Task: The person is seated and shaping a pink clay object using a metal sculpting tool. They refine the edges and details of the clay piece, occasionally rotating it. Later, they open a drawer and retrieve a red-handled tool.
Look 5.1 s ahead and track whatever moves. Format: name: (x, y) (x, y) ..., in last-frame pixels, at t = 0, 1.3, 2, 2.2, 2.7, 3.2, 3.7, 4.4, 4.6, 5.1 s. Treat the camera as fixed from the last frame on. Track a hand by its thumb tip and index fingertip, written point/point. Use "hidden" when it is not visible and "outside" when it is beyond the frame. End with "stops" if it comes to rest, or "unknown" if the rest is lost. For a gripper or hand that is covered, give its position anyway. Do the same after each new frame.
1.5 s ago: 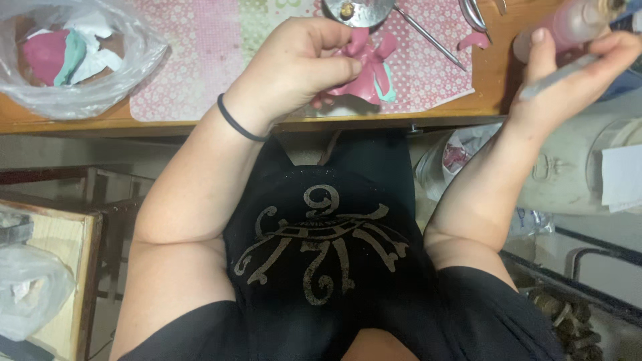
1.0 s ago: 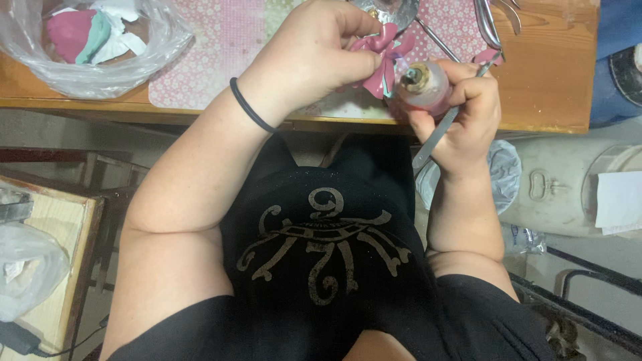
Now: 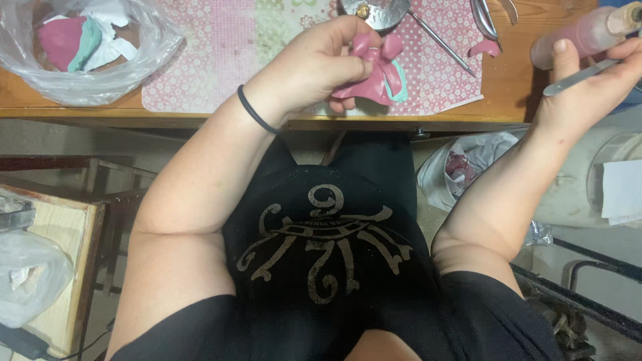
teal and pink dental mold: (385, 80) (373, 88) (367, 92) (366, 93) (375, 98) (376, 89) (369, 91) (368, 103) (366, 110) (367, 99)
flat metal scalpel: (584, 75) (417, 140) (414, 133) (418, 136) (441, 123) (400, 142) (395, 150) (460, 115) (412, 117) (473, 96)
large pink wax sheet: (369, 84) (363, 94) (359, 96) (356, 98) (361, 101) hidden hidden (358, 107) (359, 111) (354, 95)
small pink wax lump: (392, 46) (387, 52) (378, 57) (375, 60) (378, 62) (384, 56) (379, 60) (374, 73) (378, 81) (416, 67)
small pink wax lump: (361, 44) (353, 50) (348, 56) (345, 57) (347, 58) (353, 63) (349, 66) (344, 68) (350, 69) (341, 68)
left hand: (370, 67)/(377, 56) (365, 67)/(373, 62) (358, 72)/(358, 70) (355, 74)/(356, 69) (362, 74)/(366, 71) (366, 74)/(370, 60) (362, 79)/(366, 64) (356, 86)/(343, 83) (362, 88)/(342, 82) (354, 88)/(372, 80)
right hand: (566, 44)/(606, 56) (387, 99)/(405, 114) (383, 99)/(399, 116) (382, 103)/(400, 116) (393, 103)/(412, 109) (375, 99)/(390, 114) (373, 101)/(382, 115) (427, 72)/(422, 58) (374, 79)/(400, 96) (461, 55)/(483, 62)

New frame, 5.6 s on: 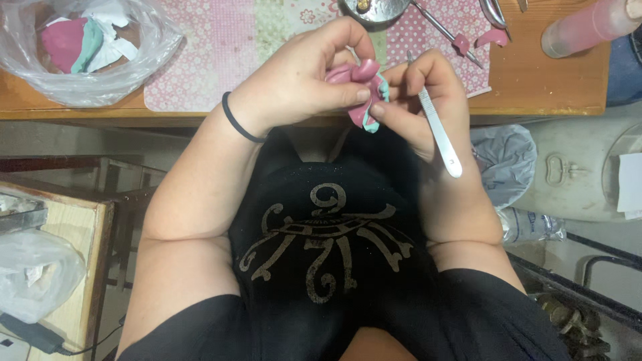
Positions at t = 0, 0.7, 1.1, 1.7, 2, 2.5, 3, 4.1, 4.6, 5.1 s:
teal and pink dental mold: (369, 100) (370, 77) (363, 82) (353, 78) (349, 77) (357, 80) (358, 85) (368, 88) (366, 90) (362, 101)
squeeze torch bottle with pink liquid: (589, 26) (589, 26) (589, 27) (402, 89) (402, 94) (501, 56) (571, 34) stops
flat metal scalpel: (434, 120) (461, 131) (587, 70) (432, 134) (432, 139) (507, 116) (582, 135) (432, 131) (427, 134) (453, 123)
large pink wax sheet: (355, 90) (363, 45) (361, 49) (354, 58) (349, 56) (353, 45) (353, 44) (356, 48) (355, 53) (356, 63)
small pink wax lump: (365, 70) (397, 45) (392, 59) (383, 47) (379, 46) (384, 51) (384, 47) (391, 43) (387, 47) (391, 68)
left hand: (371, 94)/(366, 68) (384, 55)/(384, 32) (376, 65)/(382, 50) (352, 16)/(362, 49) (346, 9)/(336, 63) (372, 70)/(372, 40) (366, 64)/(373, 41) (375, 61)/(374, 37) (371, 66)/(369, 39) (375, 82)/(379, 62)
right hand: (372, 108)/(413, 93) (406, 88)/(440, 93) (569, 30)/(618, 50) (386, 108)/(440, 105) (391, 108)/(443, 110) (479, 80)/(535, 83) (615, 105)/(638, 53) (392, 87)/(413, 98) (388, 86)/(408, 102) (405, 104)/(428, 110)

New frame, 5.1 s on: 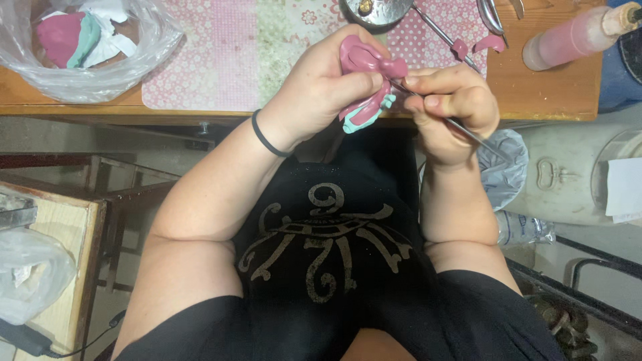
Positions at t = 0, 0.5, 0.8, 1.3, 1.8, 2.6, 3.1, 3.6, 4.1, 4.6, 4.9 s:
teal and pink dental mold: (366, 100) (374, 89) (375, 93) (373, 99) (373, 98) (370, 66) (369, 68) (376, 72) (373, 68) (366, 85) (357, 82)
flat metal scalpel: (456, 124) (461, 121) (427, 130) (419, 134) (432, 133) (420, 127) (422, 130) (450, 105) (435, 108) (415, 112) (475, 114)
large pink wax sheet: (361, 62) (362, 49) (364, 50) (364, 53) (363, 55) (366, 55) (366, 58) (369, 60) (369, 59) (362, 54) (348, 48)
small pink wax lump: (395, 68) (398, 46) (399, 46) (399, 47) (397, 55) (398, 49) (399, 54) (399, 63) (400, 62) (385, 60) (423, 55)
left hand: (379, 82)/(384, 62) (384, 64)/(380, 37) (379, 64)/(380, 37) (380, 63)/(377, 39) (378, 69)/(376, 45) (380, 66)/(377, 37) (381, 69)/(376, 41) (381, 74)/(381, 49) (380, 71)/(378, 46) (376, 65)/(373, 43) (363, 61)/(365, 40)
right hand: (409, 104)/(432, 111) (426, 96)/(453, 103) (394, 86)/(415, 101) (390, 87)/(410, 108) (397, 94)/(419, 112) (393, 90)/(410, 106) (396, 93)/(413, 109) (404, 61)/(433, 67) (391, 66)/(437, 70) (385, 65)/(415, 92) (430, 58)/(482, 67)

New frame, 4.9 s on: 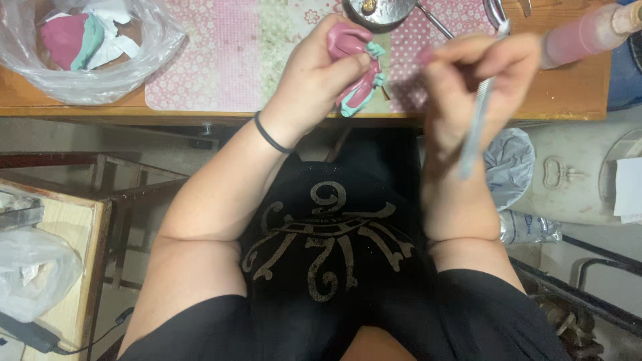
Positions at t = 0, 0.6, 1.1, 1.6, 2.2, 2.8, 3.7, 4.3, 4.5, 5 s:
teal and pink dental mold: (359, 82) (356, 87) (379, 106) (370, 93) (359, 99) (352, 61) (348, 70) (346, 63) (336, 59) (309, 52)
flat metal scalpel: (478, 115) (601, 198) (520, 158) (449, 119) (440, 116) (430, 123) (507, 99) (558, 151) (569, 162) (573, 169)
large pink wax sheet: (350, 48) (359, 58) (383, 91) (375, 78) (360, 86) (374, 62) (444, 44) (510, 85) (520, 92) (529, 95)
left hand: (365, 61)/(367, 40) (374, 82)/(380, 53) (378, 117)/(398, 81) (386, 92)/(381, 56) (373, 108)/(355, 97) (369, 93)/(358, 26) (344, 93)/(363, 28) (335, 57)/(341, 29) (322, 62)/(337, 33) (294, 57)/(311, 26)
right hand: (433, 58)/(486, 67) (616, 145)/(620, 140) (486, 106)/(517, 123) (396, 81)/(445, 80) (378, 87)/(425, 78) (396, 70)/(438, 84) (453, 46)/(507, 46) (536, 96)/(568, 107) (544, 108)/(569, 119) (546, 114)/(576, 132)

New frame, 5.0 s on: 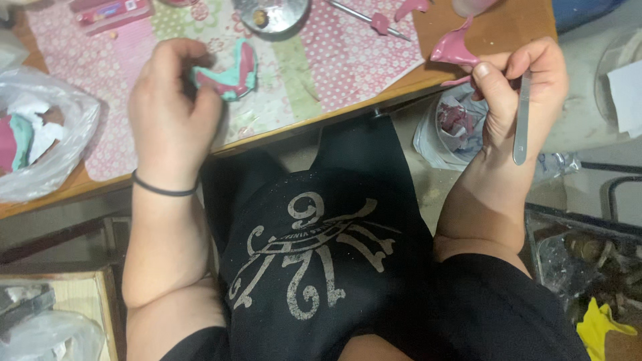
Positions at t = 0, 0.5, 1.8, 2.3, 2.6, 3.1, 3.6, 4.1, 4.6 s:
teal and pink dental mold: (227, 74) (247, 67) (224, 67) (224, 67) (224, 67) (224, 67) (236, 59) (228, 63) (225, 70)
flat metal scalpel: (523, 112) (616, 168) (458, 92) (500, 108) (577, 109) (433, 85) outside outside outside
large pink wax sheet: (454, 48) (564, 97) (417, 5) (461, 53) hidden hidden hidden hidden hidden
curved pink wax strip: (411, 7) (411, 7) (411, 7) (411, 7) outside (416, 19) outside outside outside
left hand: (200, 89)/(202, 55) (225, 83)/(238, 67) outside (398, 4)/(423, 3) (401, 12)/(386, 8) (389, 11)/(374, 14) (227, 48)/(204, 57) (241, 84)/(199, 36) (224, 88)/(190, 21)
right hand: (478, 63)/(514, 72) (587, 114)/(608, 130) (431, 23)/(464, 48) (472, 47)/(508, 60) (594, 103)/(611, 93) (427, 34)/(455, 49) outside outside outside

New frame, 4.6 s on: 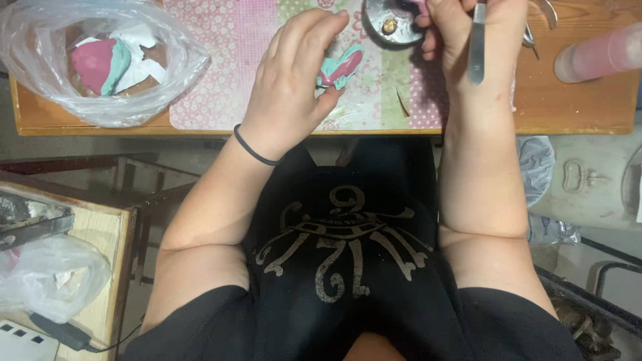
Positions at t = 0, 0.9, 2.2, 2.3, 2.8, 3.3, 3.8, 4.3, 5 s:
teal and pink dental mold: (338, 68) (321, 59) stops
squeeze torch bottle with pink liquid: (600, 56) (600, 56) (633, 25) (635, 20) outside outside stops
flat metal scalpel: (478, 40) (520, 163) (616, 67) (614, 61) (623, 70) outside (619, 129) (613, 120) (577, 125)
curved pink wax strip: (421, 10) (493, 85) (463, 21) (432, 8) (421, 3) (494, 48) (548, 88) stops
left hand: (328, 82)/(341, 19) (477, 107)/(470, 97) (459, 37)/(447, 39) (423, 8)/(412, 28) outside/(398, 27) (495, 55)/(486, 64) (547, 96)/(517, 100) (535, 97)/(548, 76) (544, 91)/(516, 102)
right hand: outside (512, 92)/(525, 126) (591, 35)/outside (590, 32)/outside (611, 32)/outside outside (583, 95)/(609, 89) (608, 92)/(593, 84) (561, 97)/(576, 114)

